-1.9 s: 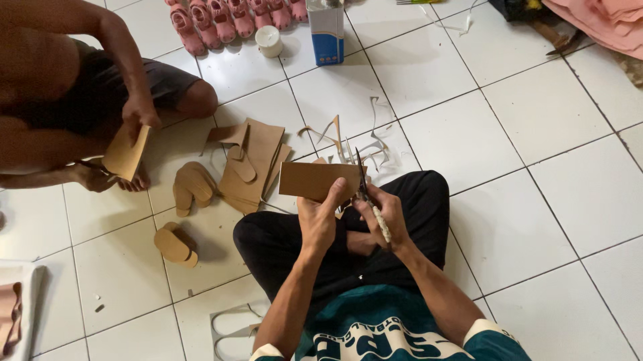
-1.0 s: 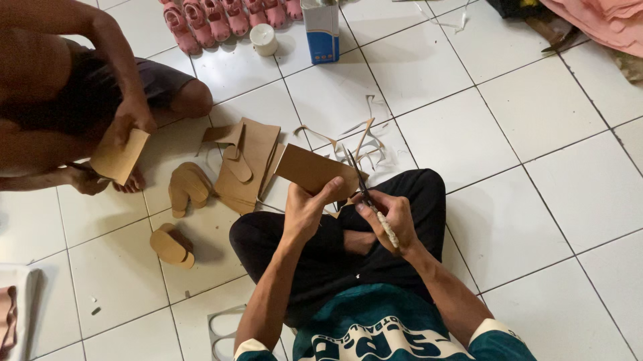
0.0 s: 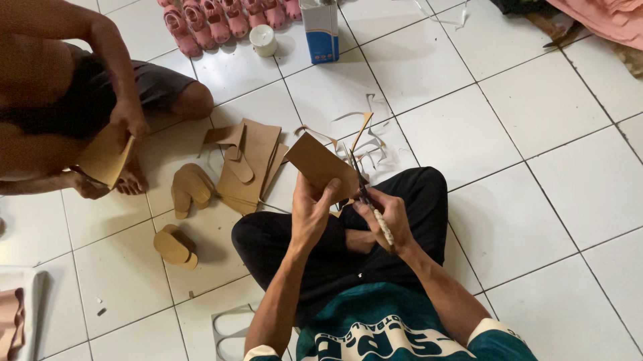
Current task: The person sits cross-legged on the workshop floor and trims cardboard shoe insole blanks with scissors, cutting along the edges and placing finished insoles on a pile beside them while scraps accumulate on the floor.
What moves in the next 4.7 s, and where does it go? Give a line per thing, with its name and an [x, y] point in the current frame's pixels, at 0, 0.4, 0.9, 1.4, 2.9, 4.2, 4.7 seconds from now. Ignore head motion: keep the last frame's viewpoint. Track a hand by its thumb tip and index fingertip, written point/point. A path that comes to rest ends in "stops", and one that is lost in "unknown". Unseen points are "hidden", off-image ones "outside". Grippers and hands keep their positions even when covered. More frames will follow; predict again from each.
brown cardboard insole: [321, 165] [325, 164] [329, 165] [333, 169] [342, 175] [354, 182] [359, 197]
scissors with white-wrapped handle: [368, 199] [370, 201] [372, 202] [371, 202] [379, 208] [389, 210] [385, 212]
left hand: [336, 181]/[328, 164] [338, 181]/[330, 161] [340, 182]/[333, 159] [339, 181]/[333, 158] [337, 174]/[333, 157] [349, 177]/[343, 160] [351, 186]/[347, 174]
right hand: [357, 202]/[354, 196] [361, 204]/[358, 201] [365, 208]/[364, 206] [361, 206]/[360, 203] [367, 211]/[364, 196] [375, 213]/[380, 220] [375, 213]/[368, 209]

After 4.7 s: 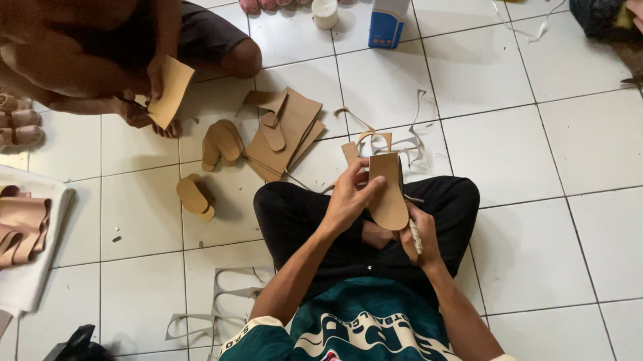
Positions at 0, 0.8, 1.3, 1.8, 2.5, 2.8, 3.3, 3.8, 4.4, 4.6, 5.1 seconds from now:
brown cardboard insole: [387, 192] [377, 188] [380, 194] [382, 195] [386, 202] [386, 204] [388, 209] [385, 212] [376, 211] [374, 209] [368, 176]
scissors with white-wrapped handle: [408, 213] [401, 210] [403, 215] [408, 216] [408, 216] [408, 215] [408, 213] [405, 209] [406, 209] [407, 208] [398, 191]
left hand: [382, 179]/[379, 165] [376, 169]/[373, 154] [375, 174]/[373, 157] [376, 176]/[374, 158] [382, 179]/[382, 158] [381, 180]/[382, 159] [387, 185]/[388, 161] [387, 189]/[385, 156] [387, 188]/[389, 154] [389, 189]/[391, 154] [394, 190]/[378, 154]
right hand: [398, 211]/[391, 206] [394, 210]/[389, 197] [384, 211]/[387, 203] [388, 207]/[385, 198] [385, 205]/[387, 188] [387, 206]/[387, 192] [388, 205]/[390, 193] [393, 205]/[393, 197] [398, 207]/[395, 200] [398, 207]/[396, 201] [387, 188]/[388, 186]

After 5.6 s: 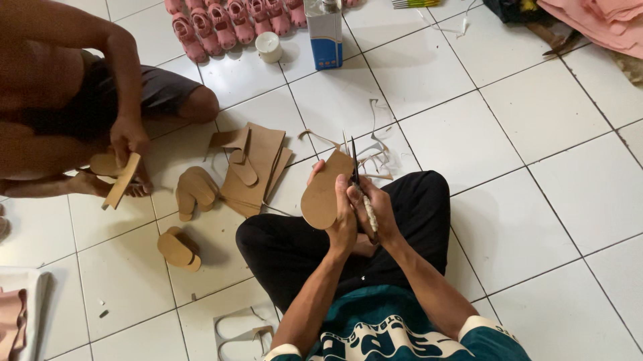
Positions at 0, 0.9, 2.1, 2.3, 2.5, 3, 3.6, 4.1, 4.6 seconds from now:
brown cardboard insole: [327, 190] [325, 191] [319, 182] [317, 182] [320, 187] [322, 186] [321, 183] [320, 175] [321, 177]
scissors with white-wrapped handle: [362, 193] [370, 194] stops
left hand: [340, 178]/[324, 162] [343, 182]/[331, 160] [342, 175]/[335, 159] [338, 175]/[333, 160] [341, 182]/[337, 169] [342, 184]/[340, 171] [344, 181]/[341, 167] [341, 176]/[341, 169] [340, 180]/[339, 175]
right hand: [348, 188]/[347, 181] [356, 193]/[353, 185] [356, 198]/[355, 193] [353, 199]/[351, 186] [351, 195]/[351, 182] [357, 195]/[356, 192] [361, 199]/[358, 198] stops

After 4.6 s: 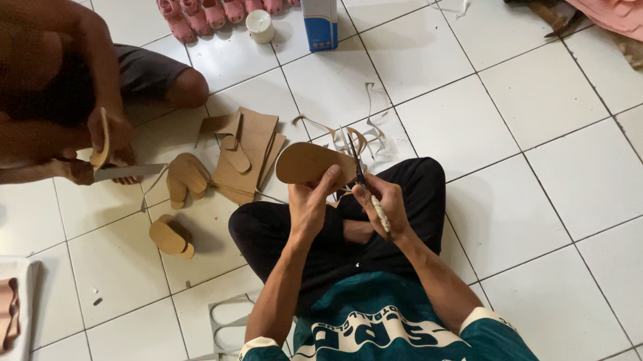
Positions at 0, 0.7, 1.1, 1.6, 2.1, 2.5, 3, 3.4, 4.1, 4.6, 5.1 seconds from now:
brown cardboard insole: [314, 164] [314, 161] [314, 157] [315, 154] [314, 150] [316, 155] [317, 156] [317, 155] [317, 155] [317, 159] [321, 185]
scissors with white-wrapped handle: [366, 186] [368, 192] [369, 192] [371, 193] [367, 191] [368, 193] [370, 197] [368, 194] [365, 198] [375, 189] [390, 178]
right hand: [354, 187]/[352, 185] [357, 195]/[354, 189] [356, 196]/[357, 193] [358, 197]/[361, 194] [359, 200]/[356, 188] [355, 200]/[354, 189] [357, 201]/[361, 197] [357, 201]/[361, 197] [355, 199]/[359, 199] [362, 195]/[374, 202] [371, 187]/[363, 184]

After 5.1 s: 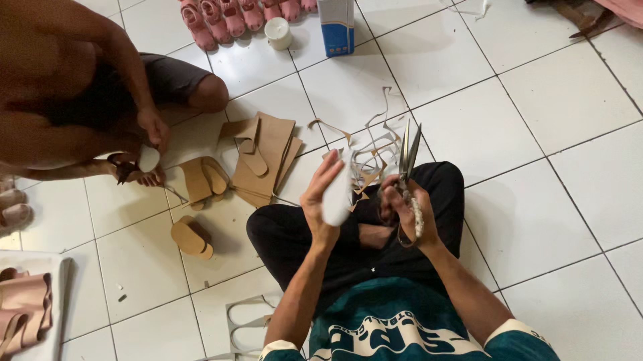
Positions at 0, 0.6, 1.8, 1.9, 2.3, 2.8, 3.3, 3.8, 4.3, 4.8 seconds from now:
brown cardboard insole: [338, 189] [356, 199] [340, 184] [341, 184] [336, 176] [369, 208] [369, 230] [344, 218] [344, 222] [343, 225]
scissors with white-wrapped handle: [407, 183] [394, 190] [386, 220] [387, 220] [400, 202] [409, 192] [396, 204] [410, 223] [415, 229] [414, 232]
left hand: [343, 175]/[341, 161] [347, 193]/[337, 175] [346, 189]/[340, 171] [347, 189]/[341, 172] [329, 179]/[335, 169] [356, 208]/[359, 203] [368, 213]/[367, 197] [357, 220]/[354, 205] [356, 228]/[354, 213] [356, 231]/[356, 216]
right hand: [387, 191]/[380, 188] [371, 204]/[374, 189] [375, 228]/[375, 216] [377, 227]/[376, 219] [395, 204]/[386, 213] [382, 208]/[383, 195] [374, 221]/[374, 200] [402, 250]/[413, 216] [416, 262]/[426, 224] [417, 267]/[427, 232]

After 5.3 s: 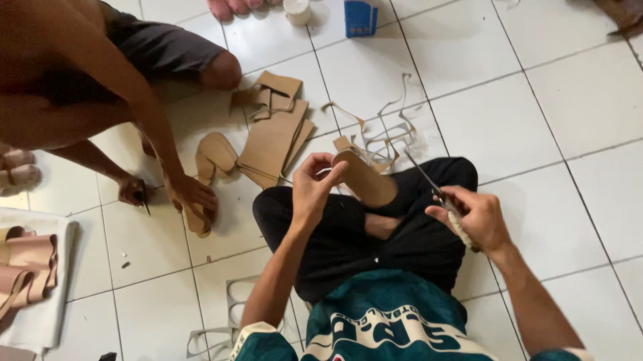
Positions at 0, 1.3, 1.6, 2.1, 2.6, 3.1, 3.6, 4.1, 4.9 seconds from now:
brown cardboard insole: [365, 179] [391, 189] [373, 186] [295, 202] [205, 158] stops
scissors with white-wrapped handle: [443, 201] [431, 178] [417, 185] [411, 205] [417, 204] [339, 240] [252, 299] [220, 345] outside
black-handled scissors: [143, 197] [143, 197] [143, 197] [143, 197] [143, 197] [143, 197] [143, 197] [143, 197] [206, 151]
left hand: [349, 166]/[345, 156] [392, 207]/[392, 197] [375, 202]/[375, 196] [303, 214]/[294, 203] [240, 181]/[230, 181] [312, 254]/[295, 243] [227, 300]/[235, 292] [192, 359]/[200, 346] [190, 352]/[179, 360]
right hand: [427, 214]/[440, 197] [408, 186]/[416, 174] [400, 190]/[401, 191] [397, 209]/[398, 211] [402, 206]/[407, 207] [347, 256]/[340, 225] [288, 202]/[283, 187] [283, 216]/[277, 200] [237, 149]/[243, 123]

